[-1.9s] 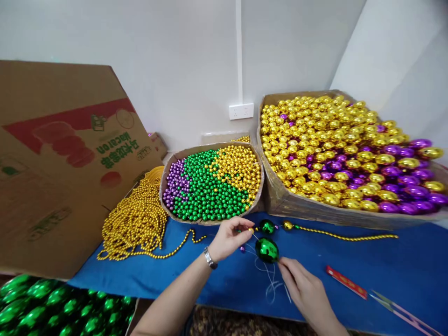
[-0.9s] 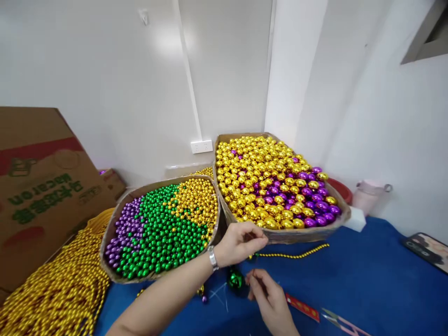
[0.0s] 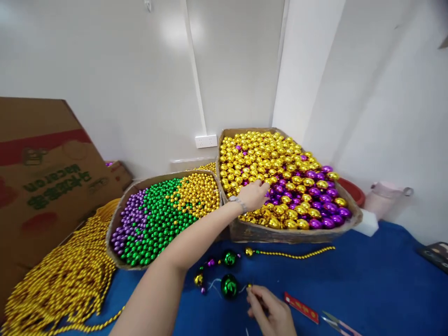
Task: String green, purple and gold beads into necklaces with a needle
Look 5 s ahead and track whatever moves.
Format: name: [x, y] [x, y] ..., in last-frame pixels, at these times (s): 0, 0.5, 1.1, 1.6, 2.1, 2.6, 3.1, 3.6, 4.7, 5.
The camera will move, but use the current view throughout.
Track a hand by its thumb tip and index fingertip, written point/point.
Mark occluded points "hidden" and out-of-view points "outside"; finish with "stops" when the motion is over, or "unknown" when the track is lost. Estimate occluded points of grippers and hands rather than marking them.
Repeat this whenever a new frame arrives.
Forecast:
long beading needle: hidden outside [210, 294] [211, 296] [211, 290] [212, 295] [216, 298] [217, 300] [212, 274] [211, 271]
large purple bead: [267, 188] [189, 237] [185, 259] [187, 263] [188, 266] [188, 263] [198, 275] [196, 277] [224, 294] [223, 292]
large gold bead: hidden [183, 241] [175, 249] [175, 249] [175, 249] [175, 249] [175, 249] [175, 249] hidden hidden
left hand: [266, 199]/[268, 191] [191, 239]/[192, 227] [178, 256]/[184, 249] [181, 260]/[186, 253] [184, 263]/[188, 255] [182, 261]/[186, 254] [194, 276]/[197, 264] [193, 281]/[196, 266] [201, 237]/[203, 233] [192, 244]/[197, 240]
right hand: [250, 295]/[245, 295] [232, 307]/[228, 311] [227, 330]/[221, 318] [228, 332]/[221, 319] [231, 325]/[224, 314] [231, 328]/[225, 321] [230, 322]/[223, 313] [230, 324]/[224, 315] [232, 317]/[229, 311] [231, 314]/[227, 304]

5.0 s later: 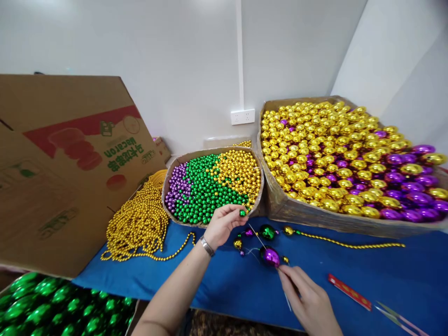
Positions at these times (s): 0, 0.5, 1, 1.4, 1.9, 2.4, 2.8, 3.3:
large gold bead: hidden hidden hidden hidden [226, 219] [236, 220] [237, 226] [247, 237]
small green bead: [242, 214] [246, 222] [245, 226] [246, 232] [262, 249] stops
left hand: [241, 211]/[244, 209] [244, 220]/[247, 217] [244, 223]/[247, 219] [248, 230]/[252, 222] [232, 219]/[232, 213] [233, 214]/[238, 213] [242, 229]/[241, 216] [251, 244]/[249, 223]

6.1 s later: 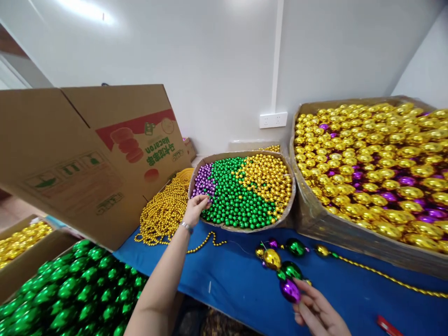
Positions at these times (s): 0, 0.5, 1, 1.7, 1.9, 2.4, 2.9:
large gold bead: [272, 259] [270, 258] [269, 257] [268, 254] [268, 254] [271, 262] [295, 288]
small purple bead: hidden hidden [213, 187] [255, 231] [258, 232] [267, 252] hidden
left hand: [208, 199]/[210, 197] [209, 190]/[211, 187] [217, 190]/[218, 187] [254, 228]/[252, 227] [257, 230]/[253, 229] [268, 252]/[267, 247] [294, 275]/[293, 274]

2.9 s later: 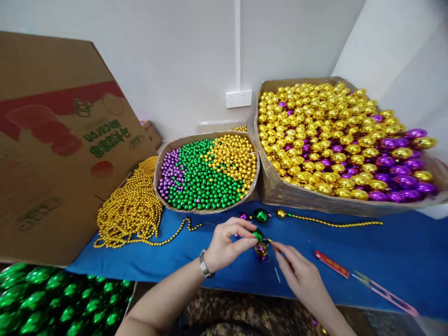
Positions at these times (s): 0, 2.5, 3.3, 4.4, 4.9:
long beading needle: hidden [274, 217] [245, 241] [253, 248] [255, 250]
large green bead: [258, 236] [221, 222] stops
large gold bead: [260, 250] [230, 260] stops
large green bead: hidden [100, 271] [220, 220] [239, 232] [243, 236]
left hand: [257, 242]/[257, 241] [117, 268]/[102, 270] [209, 212]/[223, 211] [241, 243]/[236, 219] [246, 249]/[233, 215]
right hand: [277, 256]/[268, 242] [279, 247]/[270, 238] [266, 270]/[255, 260] [268, 265]/[257, 257] [268, 265]/[259, 257]

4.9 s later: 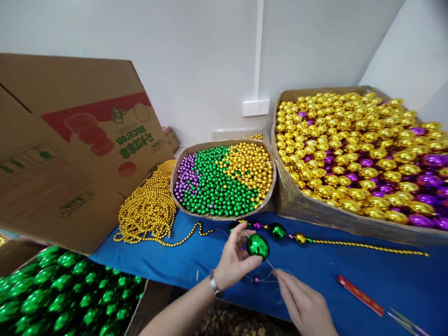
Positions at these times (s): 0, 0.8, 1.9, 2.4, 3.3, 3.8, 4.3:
long beading needle: [270, 264] [261, 235] [267, 236] [277, 237] [295, 240] hidden hidden
large green bead: [258, 247] [274, 255] [280, 253] [279, 254] [297, 264] stops
left hand: [261, 261]/[248, 224] [240, 189]/[243, 184] [264, 225]/[261, 219] [278, 241]/[279, 241] [340, 172]/[341, 168] [354, 184]/[359, 175] [343, 170]/[357, 163]
right hand: [284, 283]/[273, 272] [289, 277]/[280, 266] [293, 275]/[285, 265] [296, 266]/[291, 252] [306, 258]/[293, 247] unknown

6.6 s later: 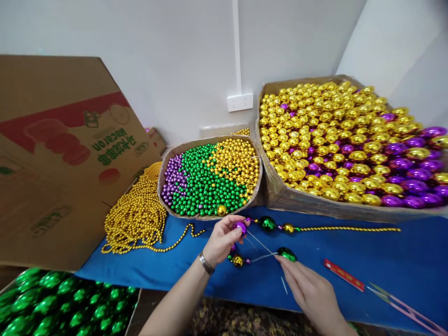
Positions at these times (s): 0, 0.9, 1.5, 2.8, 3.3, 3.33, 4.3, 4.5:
long beading needle: [260, 244] [263, 253] [254, 232] [250, 228] [247, 233] [247, 233] [267, 253] [271, 256]
large purple bead: [240, 229] [250, 243] [268, 247] [266, 246] [264, 250] [264, 250] [260, 246] [264, 250]
large gold bead: [222, 210] [222, 210] hidden [224, 208] [235, 217] [235, 217] [242, 227] [242, 226]
left hand: [243, 229]/[244, 219] [258, 249]/[255, 233] [233, 203]/[233, 203] [228, 210]/[227, 202] [230, 210]/[236, 210] [230, 210]/[236, 210] [238, 222]/[242, 218] [238, 222]/[240, 218]
right hand: [287, 269]/[276, 255] [277, 266]/[267, 257] [282, 262]/[274, 253] [279, 262]/[270, 253] [278, 266]/[268, 257] [278, 266]/[269, 257] [275, 263]/[266, 255] [274, 261]/[269, 257]

